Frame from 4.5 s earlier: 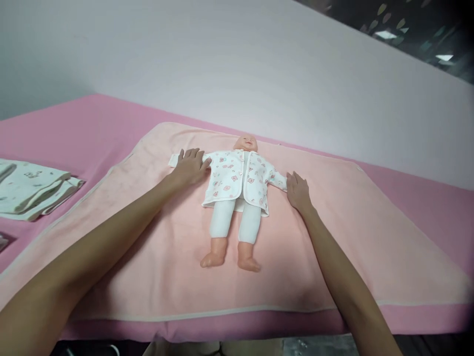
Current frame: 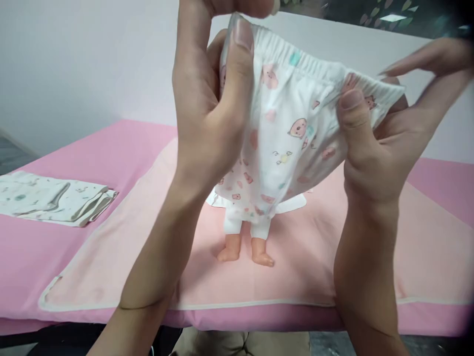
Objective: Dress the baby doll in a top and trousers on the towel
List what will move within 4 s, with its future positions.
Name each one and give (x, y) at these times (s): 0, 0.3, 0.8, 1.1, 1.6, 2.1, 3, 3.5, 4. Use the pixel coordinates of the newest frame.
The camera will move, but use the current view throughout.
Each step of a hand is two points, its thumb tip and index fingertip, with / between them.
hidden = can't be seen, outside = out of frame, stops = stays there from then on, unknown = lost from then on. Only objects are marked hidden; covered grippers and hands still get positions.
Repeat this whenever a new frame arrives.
white printed baby trousers: (285, 129) (267, 165) (289, 175) (306, 198) (286, 199) (268, 204) (298, 175) (290, 163) (300, 174)
right hand: (349, 100)/(377, 84) (367, 145)/(380, 144) outside/(406, 148) outside/(397, 134) (346, 162)/(317, 181) (287, 239)/(267, 204) unknown

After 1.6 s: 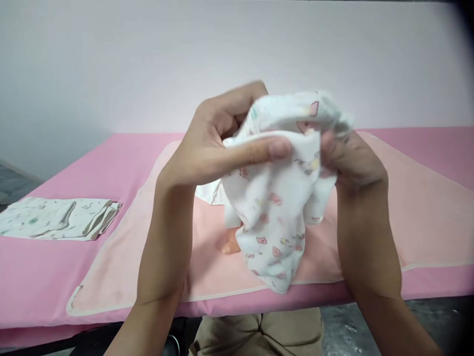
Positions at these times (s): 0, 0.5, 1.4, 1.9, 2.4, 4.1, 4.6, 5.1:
white printed baby trousers: (278, 188) (261, 197) (288, 165) (280, 156) (298, 171) (256, 255) (265, 253) (264, 252)
left hand: (292, 158)/(270, 138) (276, 89)/(250, 132) (260, 140)/(255, 139) (265, 134)/(265, 136) (265, 189)/(260, 170) (222, 234)/(224, 231) (261, 233)/(253, 219) (267, 208)/(247, 224)
right hand: (308, 144)/(288, 166) (269, 222)/(252, 194) unknown

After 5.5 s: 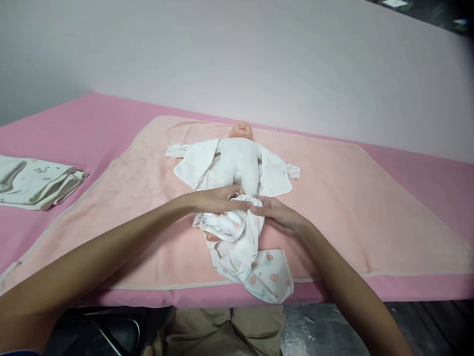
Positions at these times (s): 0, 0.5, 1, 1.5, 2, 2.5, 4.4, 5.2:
white printed baby trousers: (241, 242) (241, 242) (240, 240) (245, 227) (240, 220) (238, 222) (240, 224) (242, 224)
left hand: (254, 211)/(246, 207) (247, 222)/(248, 216) (243, 213)/(246, 204) (242, 214)/(239, 213) (251, 208)/(233, 213) (243, 218)/(245, 212) (231, 223)/(233, 216) (242, 234)/(237, 229)
right hand: (251, 211)/(243, 206) (255, 202)/(255, 205) (247, 242)/(236, 229) (250, 209)/(240, 209) (246, 209)/(243, 196) (253, 219)/(243, 211) (266, 255)/(244, 237) (246, 232)/(245, 219)

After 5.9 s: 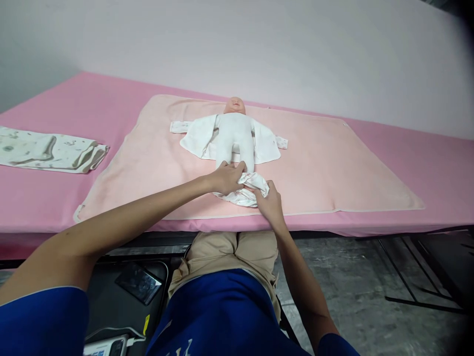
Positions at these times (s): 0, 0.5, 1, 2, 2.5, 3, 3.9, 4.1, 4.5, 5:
white printed baby trousers: (247, 190) (242, 181) (235, 176) (230, 166) (228, 164) (230, 162) (229, 158) (227, 160) (228, 163) (229, 157)
left hand: (244, 186)/(243, 175) (238, 174)/(239, 167) (238, 177)/(230, 168) (227, 146)/(219, 146) (221, 137)/(215, 139) (224, 125)/(223, 138) (222, 117)/(227, 133) (225, 118)/(219, 128) (224, 115)/(222, 131) (222, 116)/(219, 127)
right hand: (255, 189)/(258, 188) (253, 181)/(248, 170) (242, 159)/(242, 158) (238, 143)/(248, 150) (241, 141)/(250, 147) (246, 130)/(241, 138) (244, 120)/(236, 135) (241, 121)/(249, 134) (244, 121)/(245, 133) (245, 119)/(246, 130)

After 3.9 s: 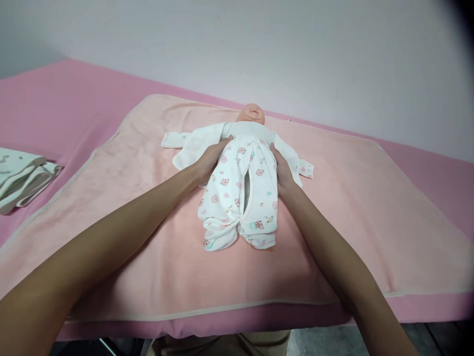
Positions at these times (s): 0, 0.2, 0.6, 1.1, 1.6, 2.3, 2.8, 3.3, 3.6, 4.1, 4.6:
white printed baby trousers: (241, 193) (238, 198) (238, 196) (241, 191) (242, 187) (237, 192) (240, 192) (239, 197) (237, 203) (244, 198) (246, 214)
left hand: (237, 136)/(240, 155) (241, 139)/(231, 150) (239, 131)/(233, 149) (237, 132)/(231, 146) (248, 131)/(240, 131) (210, 183)/(210, 177) (205, 238)/(194, 240) (192, 236)/(187, 238) (186, 253)/(193, 231) (239, 263)/(232, 244) (244, 269)/(241, 259)
right hand: (269, 143)/(253, 158) (266, 144)/(273, 161) (267, 141)/(265, 156) (271, 140)/(268, 153) (262, 131)/(268, 142) (233, 237)/(232, 227) (238, 238)/(242, 246) (225, 239)/(229, 242) (229, 256)/(221, 251) (262, 256)/(272, 248) (283, 277)/(285, 279)

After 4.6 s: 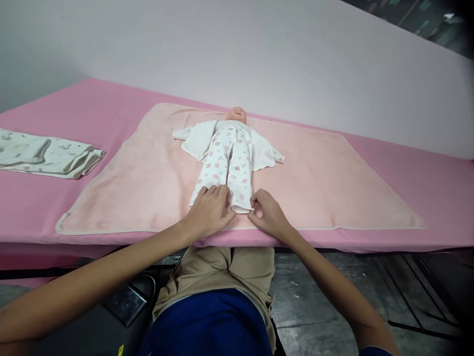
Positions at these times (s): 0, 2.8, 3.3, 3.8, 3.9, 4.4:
white printed baby trousers: (227, 166) (225, 177) stops
left hand: (229, 206)/(227, 202) (208, 165)/(204, 156) unknown
right hand: (254, 211)/(254, 208) (252, 172)/(255, 168) (250, 172)/(257, 176) (249, 169)/(255, 168) (240, 165)/(246, 160) (237, 150)/(238, 154)

